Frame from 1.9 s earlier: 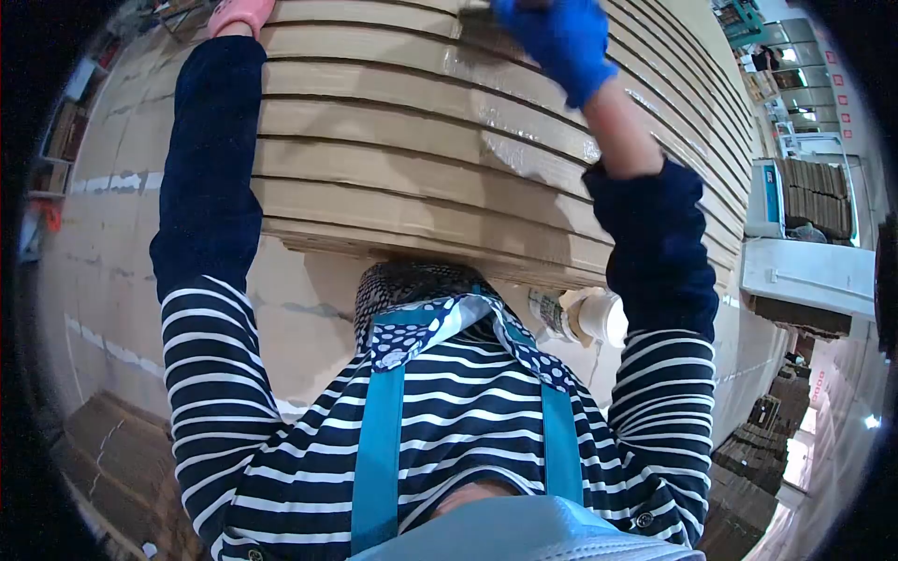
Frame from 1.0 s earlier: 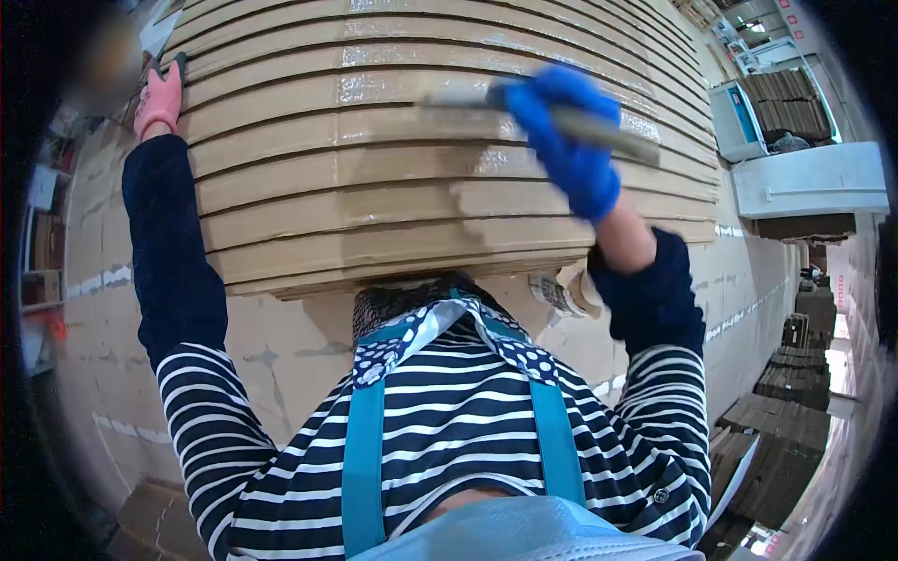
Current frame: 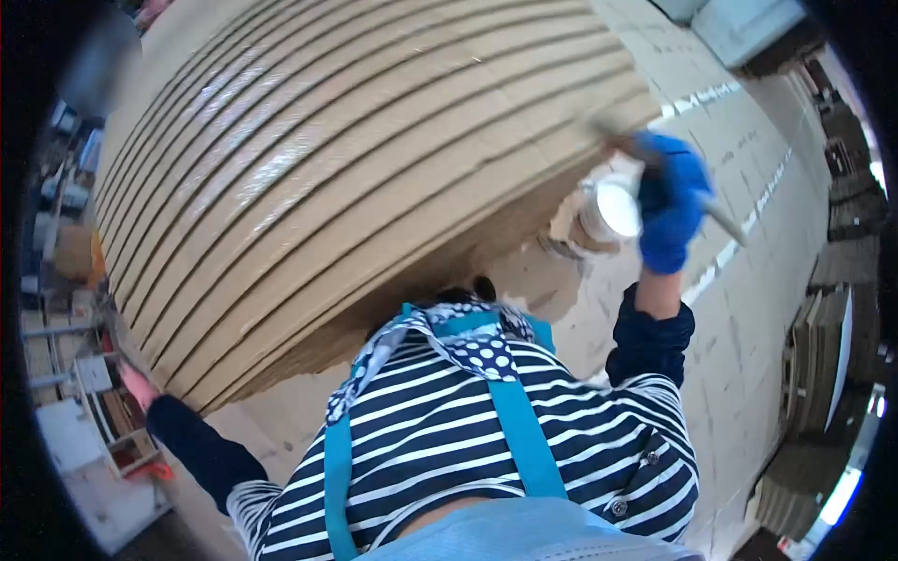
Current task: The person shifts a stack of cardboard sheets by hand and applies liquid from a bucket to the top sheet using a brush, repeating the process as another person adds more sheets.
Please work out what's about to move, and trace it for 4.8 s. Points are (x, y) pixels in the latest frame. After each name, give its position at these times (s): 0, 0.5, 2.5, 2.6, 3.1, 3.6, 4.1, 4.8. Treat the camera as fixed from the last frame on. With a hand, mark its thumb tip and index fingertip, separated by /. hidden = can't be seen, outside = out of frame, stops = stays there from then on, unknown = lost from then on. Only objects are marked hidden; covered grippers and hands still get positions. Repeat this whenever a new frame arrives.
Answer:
wide wooden-handled brush: (651, 160) (639, 205) (675, 164) (681, 156) (451, 76) (366, 20) (443, 34) (514, 63)
left hand: (129, 371)/(120, 361) (224, 452)/(211, 451) (168, 392)/(161, 406) (163, 381)/(156, 394) (162, 313)/(153, 330) (161, 310)/(151, 328) unknown
right hand: (666, 172)/(652, 163) (641, 204)/(641, 203) (671, 170)/(675, 162) (674, 161)/(679, 152) (445, 57)/(448, 62) outside (427, 1)/(438, 13) (516, 35)/(514, 46)

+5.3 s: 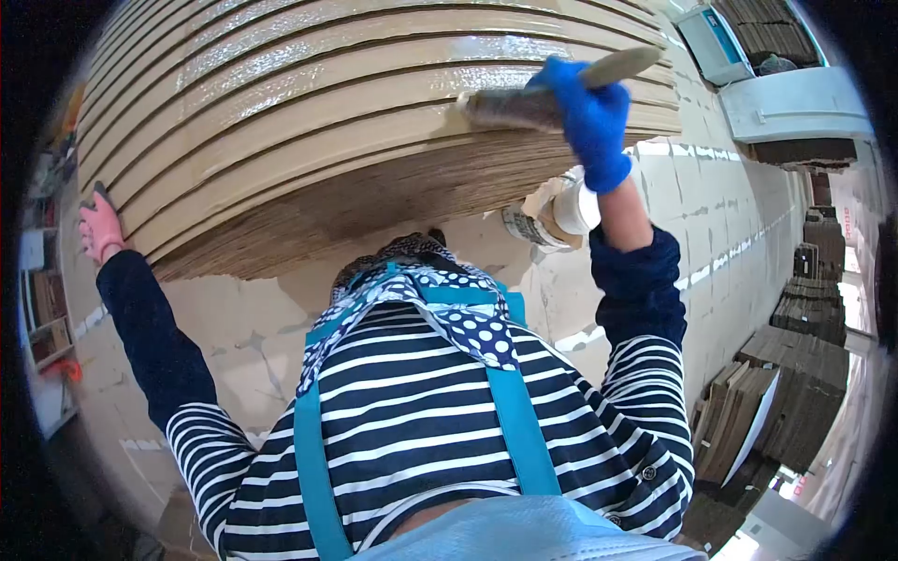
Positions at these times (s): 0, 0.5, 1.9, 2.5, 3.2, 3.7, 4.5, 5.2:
wide wooden-handled brush: (544, 98) (282, 174) (278, 173) (219, 206) (157, 131) (182, 49) (142, 196) (305, 163)
right hand: (567, 59)/(557, 67) (307, 130)/(310, 136) (287, 178)/(278, 161) (221, 203)/(218, 199) (148, 139)/(154, 128) (171, 43)/(181, 31) (136, 207)/(135, 195) (316, 175)/(302, 160)

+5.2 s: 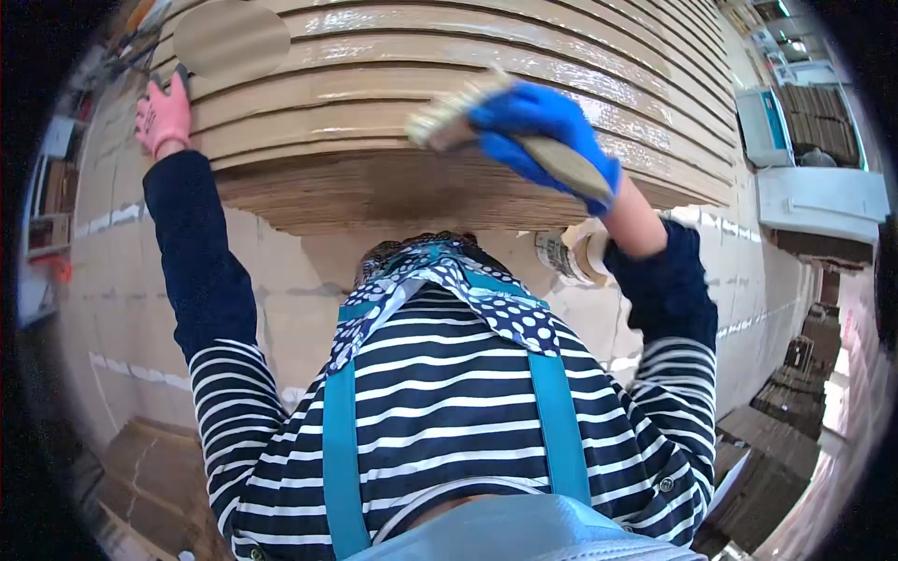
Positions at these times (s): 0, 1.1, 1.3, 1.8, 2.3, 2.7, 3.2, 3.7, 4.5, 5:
wide wooden-handled brush: (488, 126) (687, 190) (701, 224) (721, 95) (556, 104) (458, 104) (469, 59) outside (602, 64) (565, 115)
left hand: (177, 72)/(149, 80) (164, 81)/(139, 91) (162, 83)/(137, 93) (164, 84)/(140, 92) stops
right hand: (493, 141)/(489, 122) (700, 184)/(691, 183) (721, 221)/(714, 208) (729, 104)/(730, 81) (562, 99)/(561, 102) (476, 100)/(477, 89) (491, 42)/(494, 37) outside (596, 37)/(595, 34) (679, 39)/(677, 46)

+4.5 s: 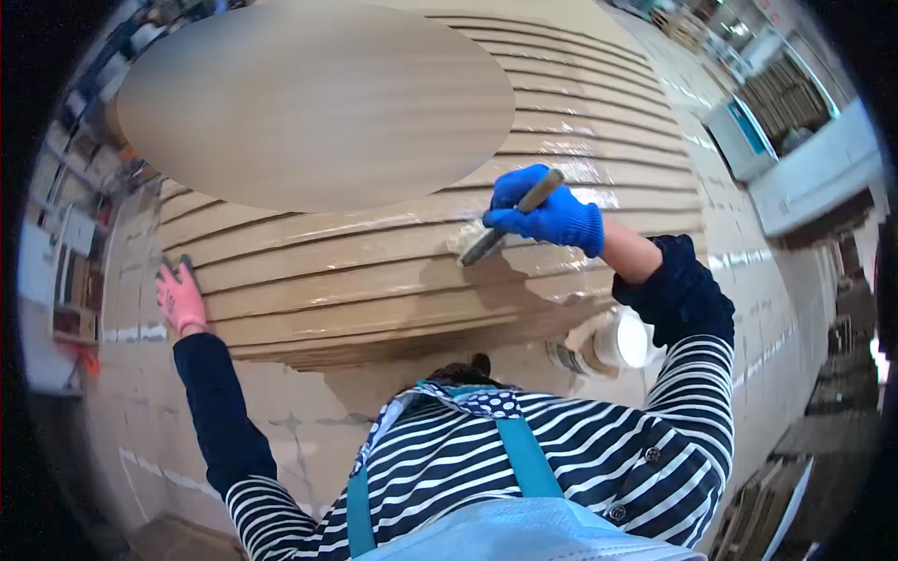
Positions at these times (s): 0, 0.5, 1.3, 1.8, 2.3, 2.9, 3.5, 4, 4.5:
wide wooden-handled brush: (502, 227) (469, 300) (413, 418) (406, 387) (645, 220) (660, 214) (707, 319) (590, 352) (588, 339)
left hand: (182, 264)/(162, 266) (181, 261)/(162, 261) (183, 261)/(163, 263) (183, 264)/(163, 264) (182, 264)/(162, 266) (182, 267)/(164, 266) (172, 264)/(159, 266) (151, 344)/(143, 348) (229, 411)/(230, 424)
right hand: (489, 203)/(492, 197) (591, 142)/(592, 149) (401, 398)/(395, 393) (414, 388)/(420, 389) (670, 214)/(668, 192) (676, 210)/(676, 190) (728, 326)/(721, 318) (601, 348)/(597, 350) (595, 342)/(598, 338)

